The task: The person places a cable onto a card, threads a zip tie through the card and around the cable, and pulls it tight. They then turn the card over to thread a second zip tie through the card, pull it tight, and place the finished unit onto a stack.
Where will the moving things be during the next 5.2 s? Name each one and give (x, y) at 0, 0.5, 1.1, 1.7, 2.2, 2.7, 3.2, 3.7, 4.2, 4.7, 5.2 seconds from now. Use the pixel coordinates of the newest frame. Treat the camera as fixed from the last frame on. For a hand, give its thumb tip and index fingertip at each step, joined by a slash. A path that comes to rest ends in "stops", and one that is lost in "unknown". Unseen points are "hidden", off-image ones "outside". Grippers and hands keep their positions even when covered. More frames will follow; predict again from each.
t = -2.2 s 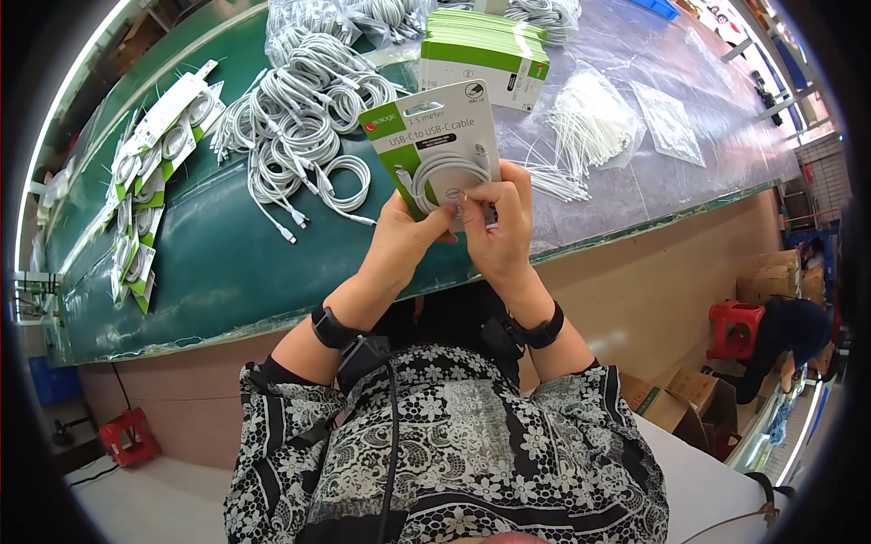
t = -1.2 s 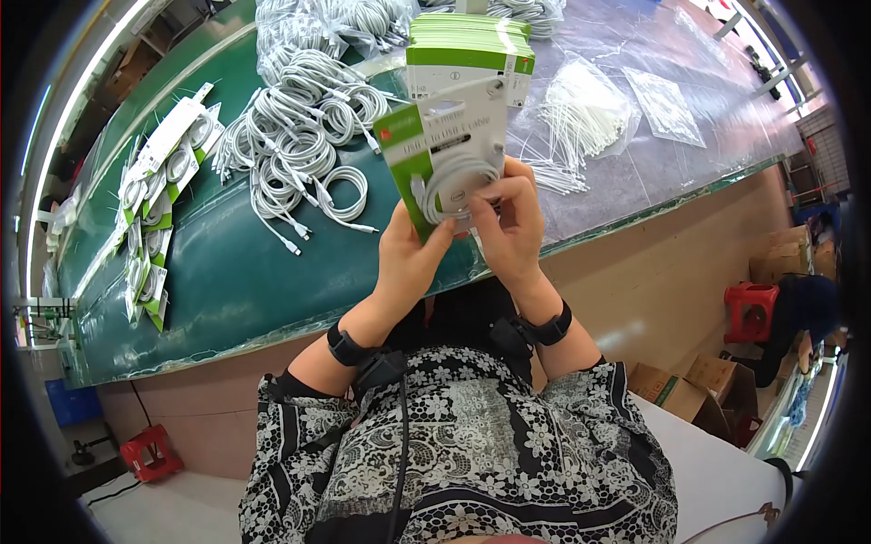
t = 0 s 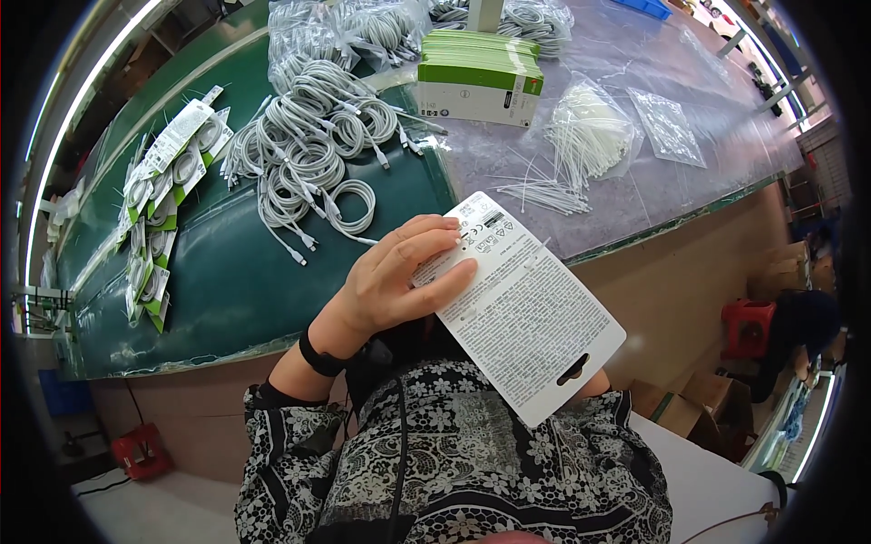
green and white card with attached cable: (520, 306) (523, 308) (496, 240) (457, 176) (468, 189) (516, 259) (546, 310) (536, 292) (486, 242) (442, 197) (454, 210)
white zip tie: hidden (490, 260) (480, 249) (471, 239) (462, 236) (468, 254) (472, 268) (473, 265) (473, 260) (447, 270) (455, 275)
left hand: (452, 272)/(474, 265) (454, 272)/(470, 263) (449, 266)/(457, 242) (443, 241)/(437, 221) (444, 242)/(436, 221) (447, 256)/(446, 235) (466, 285)/(465, 262) (463, 276)/(466, 254) (460, 263)/(455, 239) (437, 256)/(441, 226) (448, 261)/(451, 236)

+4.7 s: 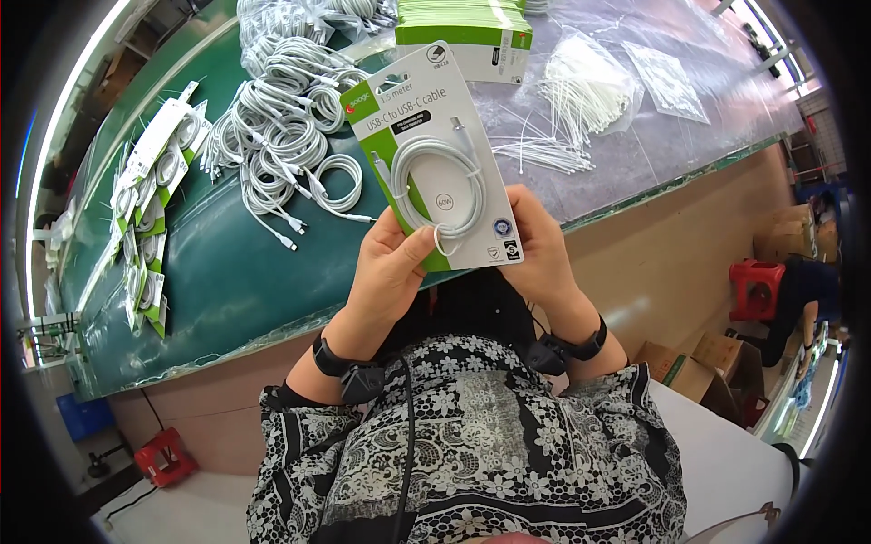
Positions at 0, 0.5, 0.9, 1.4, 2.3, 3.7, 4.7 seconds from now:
green and white card with attached cable: (433, 163) (453, 175) (446, 173) (435, 167) (415, 169) (373, 114) (197, 72)
white zip tie: (444, 242) (453, 247) (461, 252) (452, 234) (436, 224) hidden hidden
left hand: (431, 228)/(435, 195) (445, 233)/(446, 205) (442, 244)/(438, 202) (434, 230)/(437, 200) (418, 220)/(425, 196) (384, 187)/(367, 155) (197, 86)/(205, 85)
right hand: (477, 234)/(485, 203) (468, 242)/(487, 200) (462, 238)/(480, 193) (468, 234)/(461, 197) (475, 197)/(479, 162) (392, 149)/(388, 138) (499, 172)/(496, 167)

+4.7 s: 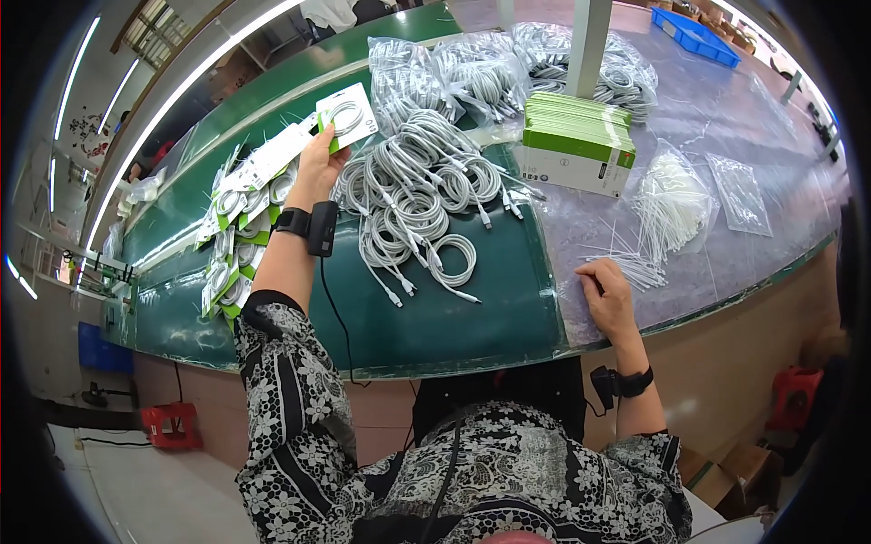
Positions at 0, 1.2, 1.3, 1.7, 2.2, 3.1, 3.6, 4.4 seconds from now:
green and white card with attached cable: (340, 118) (358, 147) (359, 136) (281, 181) (281, 190) stops
coiled white USB cable: (452, 261) (452, 261) (452, 261) (452, 261) (452, 261) (566, 279) (535, 307) (564, 270)
left hand: (330, 125)/(337, 126) (345, 152)/(358, 132) (341, 145)/(354, 123) (278, 147)/(280, 125) (429, 244)/(428, 231) (507, 304)/(506, 300) (528, 301)/(523, 299) (547, 265)/(548, 269)
right hand: (588, 278)/(587, 274) (596, 279)/(593, 274) (593, 277)/(590, 272) (595, 277)/(592, 272) (590, 276)/(586, 270) (572, 303)/(568, 292) (552, 318)/(547, 307) (574, 267)/(566, 264)

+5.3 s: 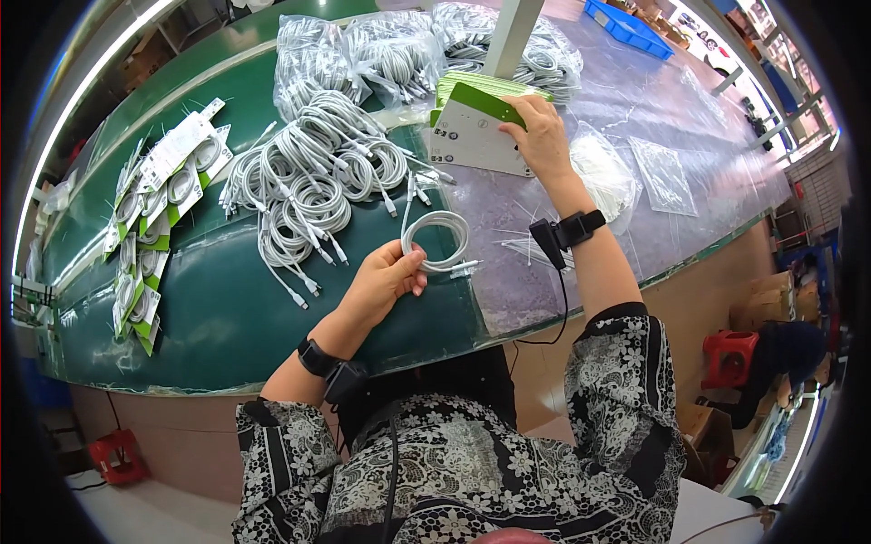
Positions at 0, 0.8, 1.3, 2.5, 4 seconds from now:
coiled white USB cable: (435, 241) (442, 248) (451, 251) (481, 226) (453, 289)
green and white packaging card: (483, 132) (489, 281) (485, 294) (475, 302) (468, 307)
left hand: (417, 250)/(423, 255) (426, 261)/(430, 260) (418, 266)/(425, 253) (436, 279)/(456, 274) (452, 313)/(451, 284)
right hand: (502, 124)/(510, 100) (465, 232)/(463, 222) (465, 253)/(464, 241) (500, 242)/(490, 211) (472, 322)/(464, 312)

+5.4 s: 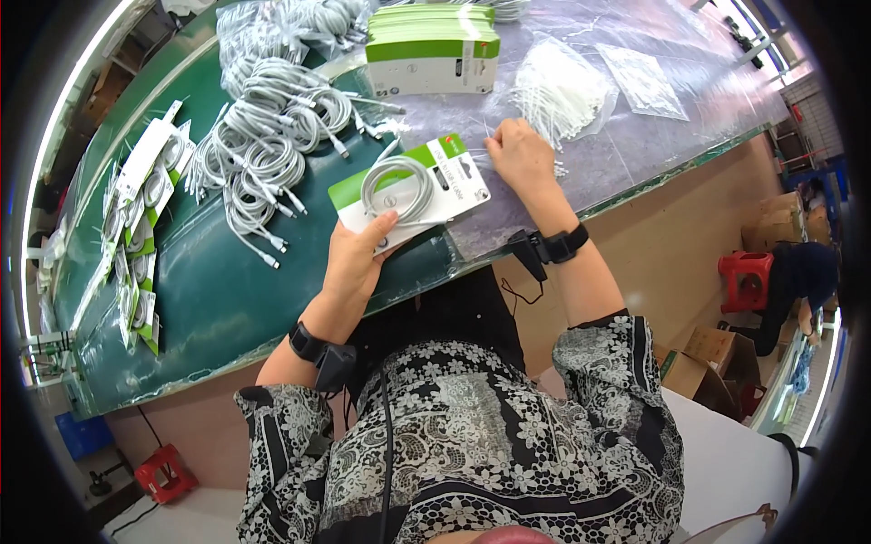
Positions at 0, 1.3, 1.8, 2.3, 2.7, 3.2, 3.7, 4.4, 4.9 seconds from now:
coiled white USB cable: (397, 190) (397, 154) (394, 158) (398, 158) (388, 156) hidden hidden (394, 164) (419, 171)
green and white packaging card: (411, 193) (435, 153) (432, 155) (437, 156) (427, 152) (310, 152) (305, 161) (460, 186) (449, 193)
white zip tie: hidden (460, 188) (454, 193) (448, 195) (442, 193) (389, 221) (377, 233) (437, 263) (464, 247)
left hand: (394, 212)/(386, 190) (386, 182)/(402, 175) (384, 185)/(400, 176) (384, 187)/(403, 181) (379, 187)/(397, 181) (334, 200)/(350, 158) (335, 198)/(346, 163) (392, 204)/(421, 188) (420, 197)/(429, 178)
right hand: (489, 138)/(503, 138) (476, 192)/(477, 187) (471, 195)/(473, 191) (462, 201)/(462, 197) (457, 198)/(461, 194) (425, 227)/(436, 224) (410, 240)/(423, 234) (456, 232)/(456, 197) (495, 218)/(493, 189)

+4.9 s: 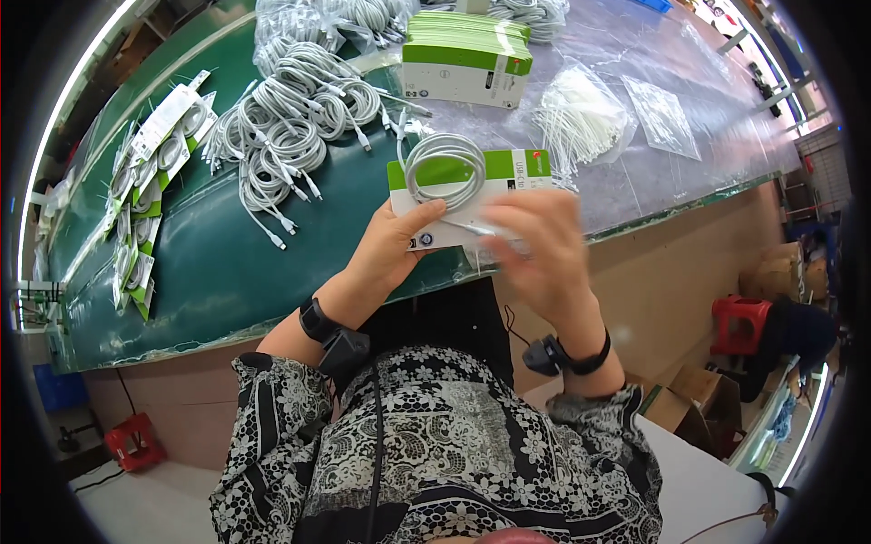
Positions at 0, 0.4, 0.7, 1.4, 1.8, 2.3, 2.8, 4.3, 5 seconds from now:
coiled white USB cable: (445, 173) (450, 188) (450, 196) (533, 292) (530, 311) (533, 401) (536, 362) (444, 191) (442, 201)
green and white packaging card: (471, 199) (469, 200) (465, 206) (521, 257) (521, 265) (540, 306) (530, 289) (453, 184) (442, 187)
white zip tie: (478, 253) (481, 262) (475, 262) hidden hidden hidden hidden (477, 214) (464, 223)
left hand: (442, 198)/(453, 181) (441, 211)/(447, 188) (442, 217)/(444, 194) (478, 294)/(490, 267) (479, 314)/(484, 291) (482, 347)/(501, 348) (475, 340)/(489, 328) (427, 215)/(421, 186) (428, 214)/(420, 185)
right hand: (514, 228)/(518, 199) (482, 242)/(468, 211) (486, 253)/(478, 242) (477, 271)/(489, 250) (477, 271)/(475, 241) (551, 263)/(496, 235) (490, 292)/(470, 257) (490, 208)/(495, 208) (469, 217)/(470, 212)

